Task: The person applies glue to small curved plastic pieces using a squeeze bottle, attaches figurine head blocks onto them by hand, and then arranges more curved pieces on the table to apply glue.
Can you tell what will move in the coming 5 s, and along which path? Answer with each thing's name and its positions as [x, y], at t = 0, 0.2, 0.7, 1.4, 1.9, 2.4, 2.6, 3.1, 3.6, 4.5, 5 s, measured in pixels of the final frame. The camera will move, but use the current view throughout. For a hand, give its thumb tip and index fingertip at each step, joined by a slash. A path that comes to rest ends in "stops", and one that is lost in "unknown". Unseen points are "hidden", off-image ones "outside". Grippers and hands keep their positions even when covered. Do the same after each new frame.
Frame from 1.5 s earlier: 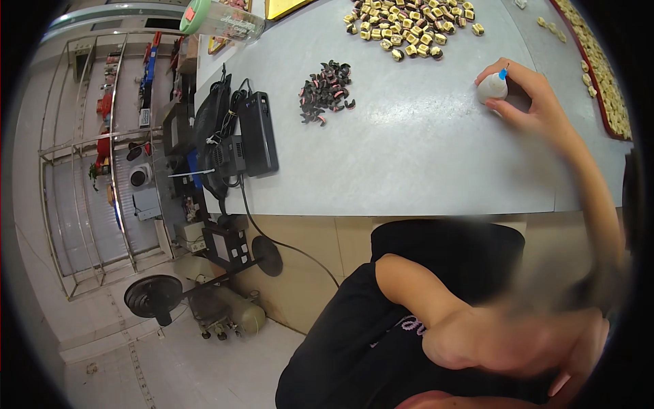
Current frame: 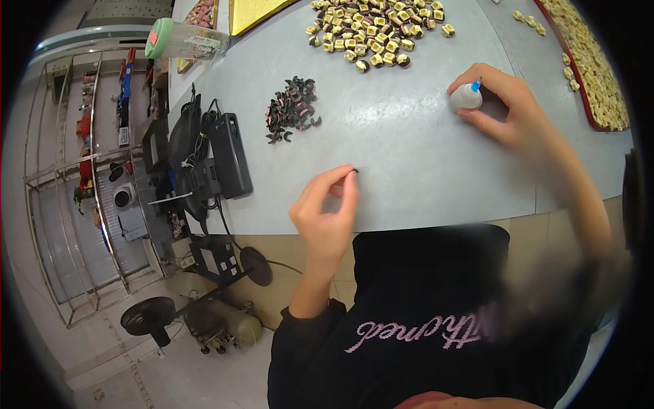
black curved plastic piece: [317, 122] [317, 122] [315, 124] [387, 155] stops
black curved plastic piece: hidden hidden hidden [289, 137] [341, 149] [346, 149] stops
black curved plastic piece: hidden hidden hidden hidden hidden [301, 130] [298, 131] [301, 130] [331, 127] [371, 114] [371, 114]
left hand: [345, 176]/[340, 166] [347, 171]/[347, 163] [317, 130]/[311, 123] [288, 145]/[288, 135] [330, 156]/[327, 147] [296, 138]/[294, 131] [298, 137]/[293, 130] [303, 136]/[295, 133] [337, 129]/[325, 123] [342, 132]/[334, 112] [356, 153]/[345, 143]

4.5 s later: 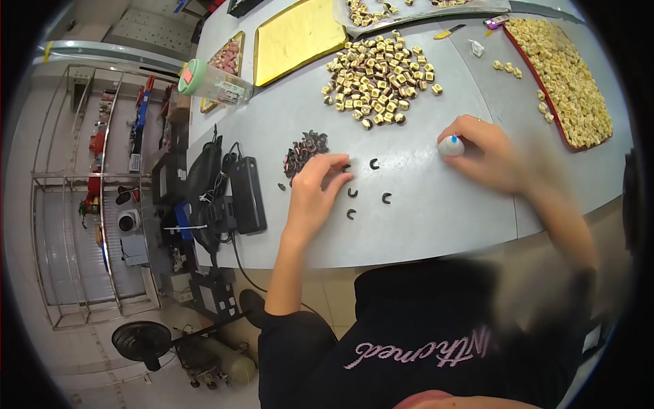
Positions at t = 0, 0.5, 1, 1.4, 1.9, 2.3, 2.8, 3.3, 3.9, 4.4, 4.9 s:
left hand: [347, 176]/[341, 159] [359, 195]/[349, 186] [320, 165]/[313, 158] [319, 166]/[315, 162] [334, 184]/[338, 175] [343, 195]/[343, 187] [339, 200]/[344, 189] [287, 187]/[284, 179] [285, 194]/[279, 188] [288, 199]/[280, 188] [291, 203]/[294, 192]

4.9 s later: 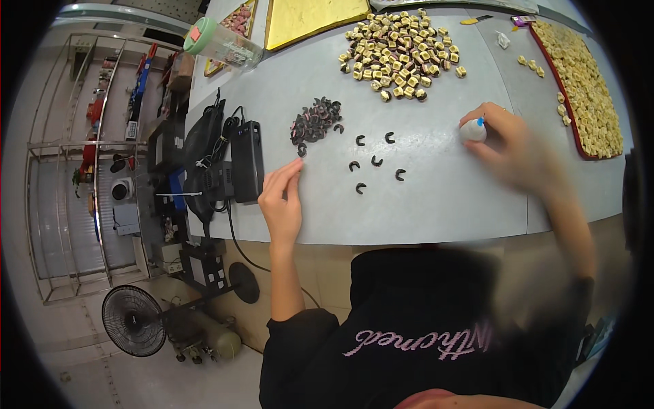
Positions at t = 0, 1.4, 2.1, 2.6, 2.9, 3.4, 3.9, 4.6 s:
white squeeze glue bottle with blue nozzle: [473, 130] [470, 130] [465, 116] [473, 103] [477, 104] [481, 105] [491, 110] [470, 134]
black curved plastic piece: [400, 175] [400, 175] [400, 175] [399, 178] [398, 180] [409, 180] [418, 176] [425, 177]
left hand: [295, 175]/[299, 164] [343, 168]/[339, 158] [371, 175]/[371, 157] [394, 194]/[401, 178] [389, 194]/[392, 177] [399, 189]/[402, 176] [413, 186]/[416, 171] [419, 192]/[420, 157]
right hand: [473, 145]/[470, 129] [471, 145]/[466, 126] [459, 135]/[457, 112] [472, 112]/[458, 79] [482, 103]/[460, 81] [480, 110]/[464, 88] [490, 114]/[490, 100] [468, 134]/[472, 128]

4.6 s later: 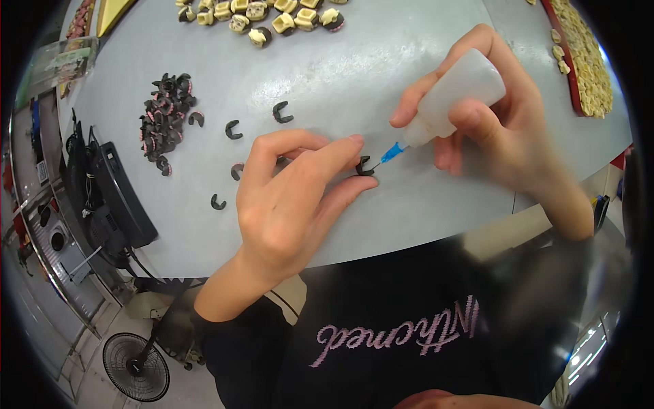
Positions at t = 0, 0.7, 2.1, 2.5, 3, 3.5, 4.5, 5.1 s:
white squeeze glue bottle with blue nozzle: [456, 97] [450, 110] [468, 80] [456, 26] [383, 17] [380, 37] [378, 44] [368, 51]
black curved plastic piece: [282, 112] [282, 112] [282, 112] [282, 112] [305, 116] [315, 121] stops
left hand: [354, 177]/[350, 136] [356, 182]/[354, 140] [362, 186]/[360, 144] [282, 141]/[246, 84] [298, 126]/[282, 79] [306, 134]/[291, 84] [306, 133]/[294, 83] [309, 132]/[297, 82]
right hand: [465, 109]/[448, 77] [462, 161]/[446, 86] [474, 81]/[460, 62] [583, 98]/[531, 68] [535, 76]/[461, 7] [355, 31]/[371, 11] [371, 48]/outside [463, 127]/[448, 34]

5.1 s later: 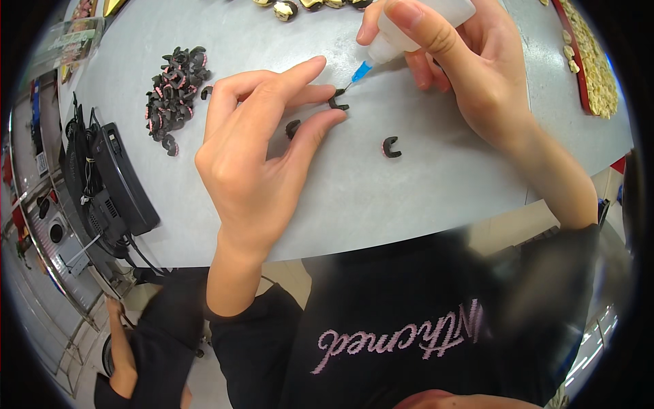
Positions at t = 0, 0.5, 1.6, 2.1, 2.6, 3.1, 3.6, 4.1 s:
white squeeze glue bottle with blue nozzle: [417, 20] [427, 6] [387, 68] [391, 66] [395, 57] [404, 46] [411, 34] [397, 109]
black curved plastic piece: [230, 181] [230, 181] hidden hidden hidden hidden [276, 187] [344, 201]
black curved plastic piece: hidden [290, 135] [324, 149] stops
left hand: [326, 113]/[319, 58] [266, 157]/[240, 106] [305, 154]/[298, 121] [306, 154]/[299, 121] [307, 153]/[300, 123] [305, 155]/[295, 119] [282, 194]/[266, 172] [347, 198]/[316, 166]
right hand: [510, 101]/[491, 16] outside [374, 78]/[384, 38] [366, 50]/[381, 26] [377, 29]/[394, 18] [361, 11]/[387, 11] outside/[392, 3] [375, 132]/[379, 83]

